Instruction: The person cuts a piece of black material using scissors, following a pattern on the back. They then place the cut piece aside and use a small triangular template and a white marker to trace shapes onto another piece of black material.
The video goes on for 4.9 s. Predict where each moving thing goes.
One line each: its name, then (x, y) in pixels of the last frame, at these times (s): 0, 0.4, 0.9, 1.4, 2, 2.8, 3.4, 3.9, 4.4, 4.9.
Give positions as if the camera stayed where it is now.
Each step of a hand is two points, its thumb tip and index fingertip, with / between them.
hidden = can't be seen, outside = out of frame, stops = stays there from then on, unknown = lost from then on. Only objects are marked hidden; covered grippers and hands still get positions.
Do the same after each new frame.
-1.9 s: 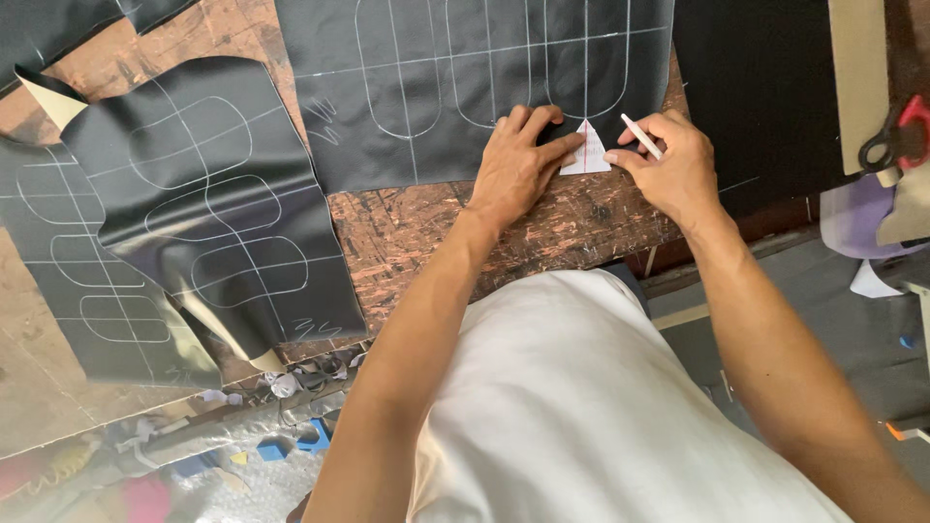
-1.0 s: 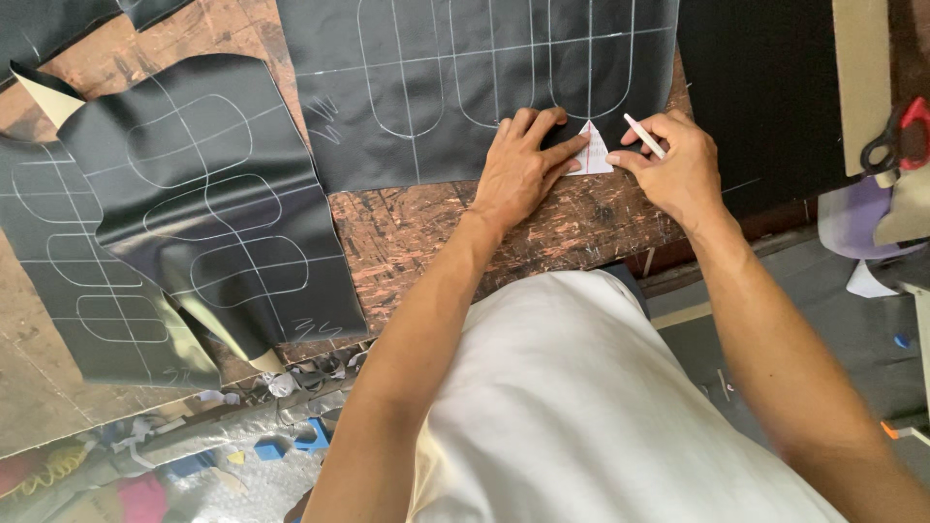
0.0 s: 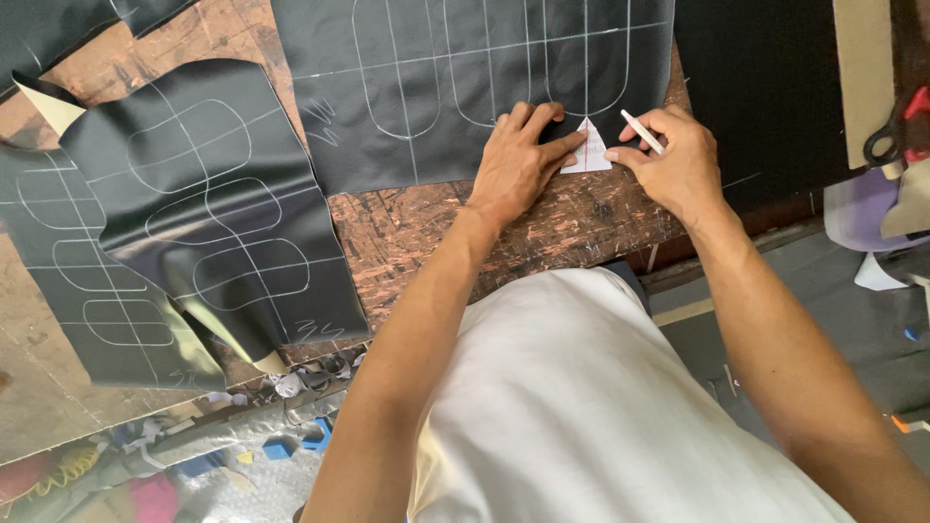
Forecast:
white marker pen: (642, 132) (644, 132) (644, 132) (636, 153) (611, 128) (633, 170) (663, 136) (593, 108) (566, 129) (569, 124)
left hand: (573, 159)/(585, 134) (572, 159)/(583, 131) (567, 163)/(583, 130) (581, 180)/(591, 136) (584, 187)/(592, 140) (584, 187)/(592, 139) (601, 202)/(589, 179) (601, 214)/(597, 183) (599, 223)/(605, 184) (597, 221)/(601, 187)
right hand: (603, 155)/(623, 135) (604, 154)/(624, 136) (605, 155)/(625, 135) (630, 161)/(629, 135) (617, 137)/(607, 122) (637, 177)/(624, 161) (667, 137)/(649, 107) (581, 135)/(579, 122) (563, 150)/(559, 141) (565, 142)/(562, 135)

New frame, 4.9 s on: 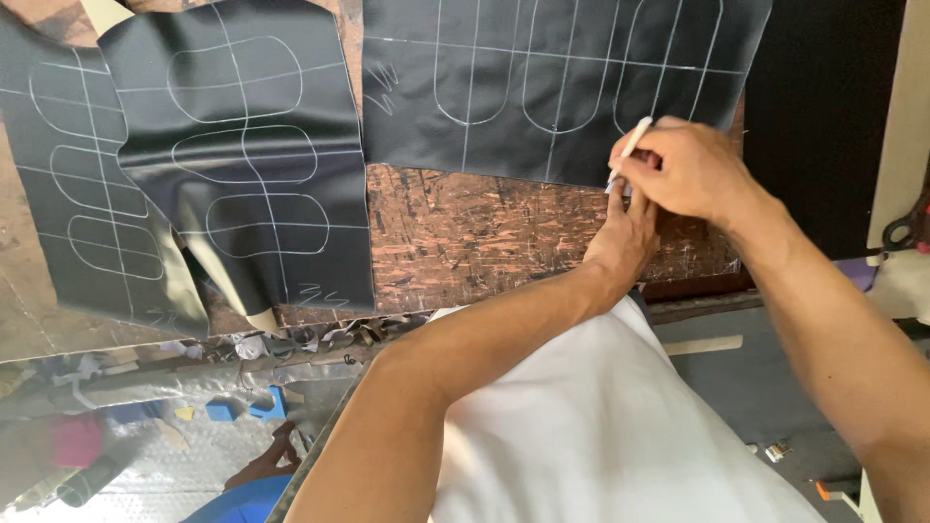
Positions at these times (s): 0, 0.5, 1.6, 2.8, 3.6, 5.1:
small white triangular template: (615, 183) (615, 185) (623, 175) (626, 172) stops
white marker pen: (631, 147) (623, 150) (655, 112) (674, 113) (695, 119) (703, 109)
right hand: (623, 163)/(619, 156) (615, 171)/(612, 164) (641, 138)/(641, 125) (652, 140)/(649, 129) (671, 137)/(667, 125) (669, 134)/(661, 125)

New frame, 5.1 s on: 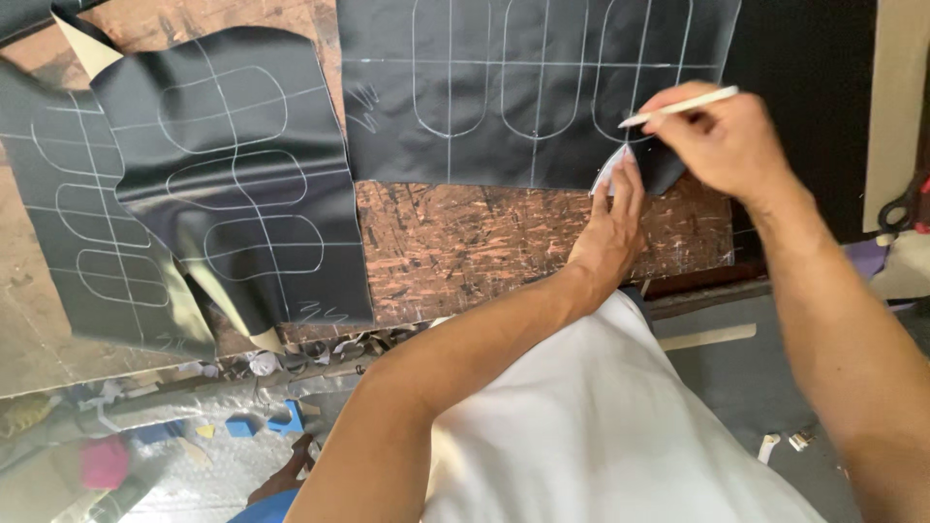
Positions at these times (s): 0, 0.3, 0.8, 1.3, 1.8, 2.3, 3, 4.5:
small white triangular template: (613, 170) (614, 170) (614, 170) (620, 175) (593, 188) (542, 186) stops
white marker pen: (679, 106) (684, 144) (680, 158) (693, 186) (623, 188) (570, 181) stops
left hand: (617, 236)/(617, 204) (624, 239)/(617, 208) (619, 231)/(613, 202) (589, 184)/(591, 141) (518, 189)/(511, 137) (523, 209)/(521, 170) (520, 211)/(524, 180) (499, 207)/(523, 181)
right hand: (647, 134)/(639, 125) (666, 149)/(657, 134) (664, 169)/(654, 150) (661, 200)/(663, 168) (589, 216)/(603, 171) (535, 213)/(547, 168) (536, 211)/(547, 168) (563, 205)/(549, 166)

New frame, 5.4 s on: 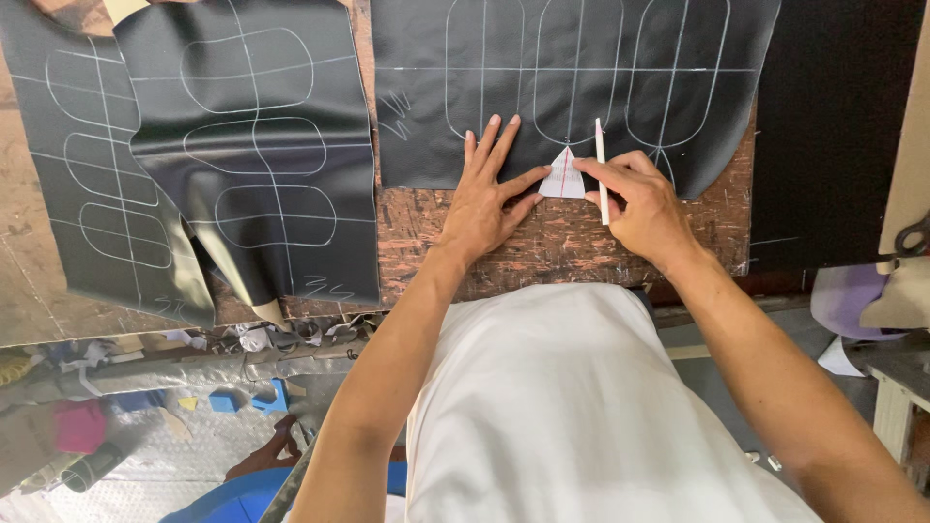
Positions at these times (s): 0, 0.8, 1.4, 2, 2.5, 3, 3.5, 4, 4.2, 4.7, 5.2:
white marker pen: (602, 171) (599, 171) (598, 172) (634, 171) (623, 199) (608, 183) (624, 220) (604, 153) (584, 141) (553, 159) (581, 121)
left hand: (540, 200)/(549, 171) (538, 198)/(547, 170) (532, 203)/(548, 169) (559, 218)/(566, 175) (561, 224)/(567, 177) (562, 226)/(568, 178) (562, 224)/(567, 179) (572, 233)/(560, 216) (575, 233)/(566, 218) stops
right hand: (588, 199)/(577, 161) (589, 200)/(574, 162) (586, 200)/(575, 161) (608, 180)/(603, 154) (611, 199)/(608, 173) (598, 184)/(591, 159) (613, 215)/(600, 198) (585, 160)/(580, 148) (569, 155)/(564, 144) (544, 179)/(540, 176) (570, 141)/(566, 136)

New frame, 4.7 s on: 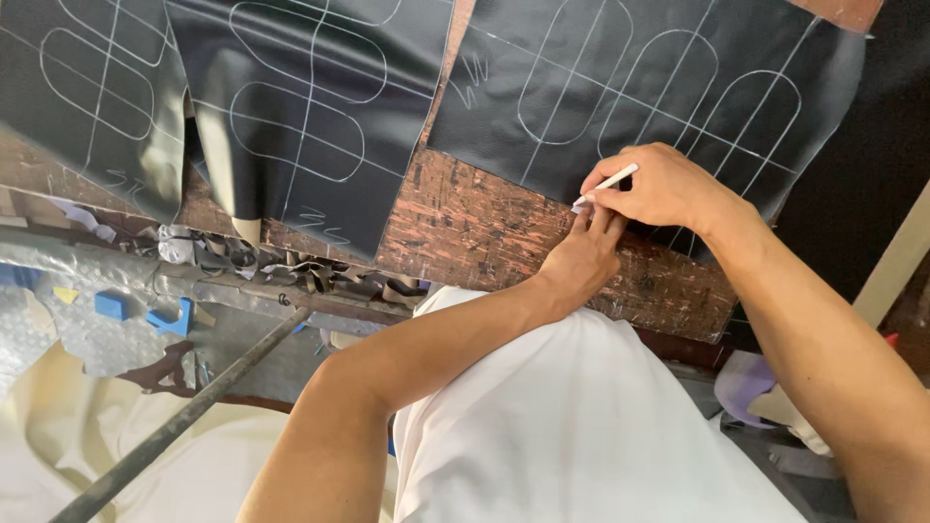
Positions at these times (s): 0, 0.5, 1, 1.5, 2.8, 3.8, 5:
small white triangular template: (586, 203) (596, 198) (597, 198) (597, 197) (618, 211) (595, 222) (529, 200)
white marker pen: (607, 183) (644, 158) (663, 152) (654, 155) (652, 198) (626, 219) (563, 206)
left hand: (592, 266)/(596, 243) (592, 260)/(592, 241) (595, 261)/(592, 244) (589, 258)/(587, 241) (540, 196)/(527, 136) (513, 200)/(507, 153) (512, 218)/(522, 188)
right hand: (593, 198)/(587, 194) (629, 173)/(623, 166) (645, 167)/(641, 160) (634, 171)/(630, 165) (615, 234)/(637, 186) (589, 243)/(611, 197) (541, 229)/(545, 192)

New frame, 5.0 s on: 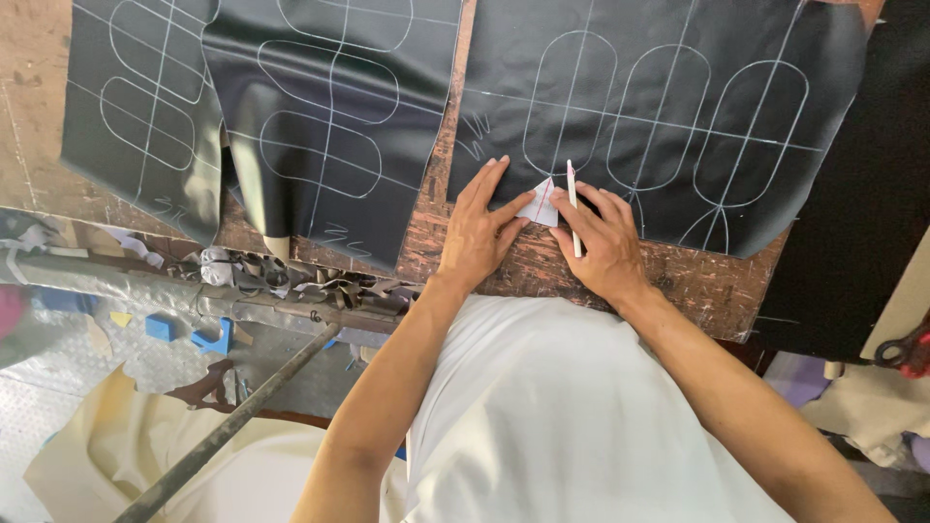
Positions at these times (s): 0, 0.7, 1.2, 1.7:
right hand: (554, 233)/(555, 197) (556, 231)/(555, 196) (575, 219)/(565, 187) (557, 232)/(560, 192)

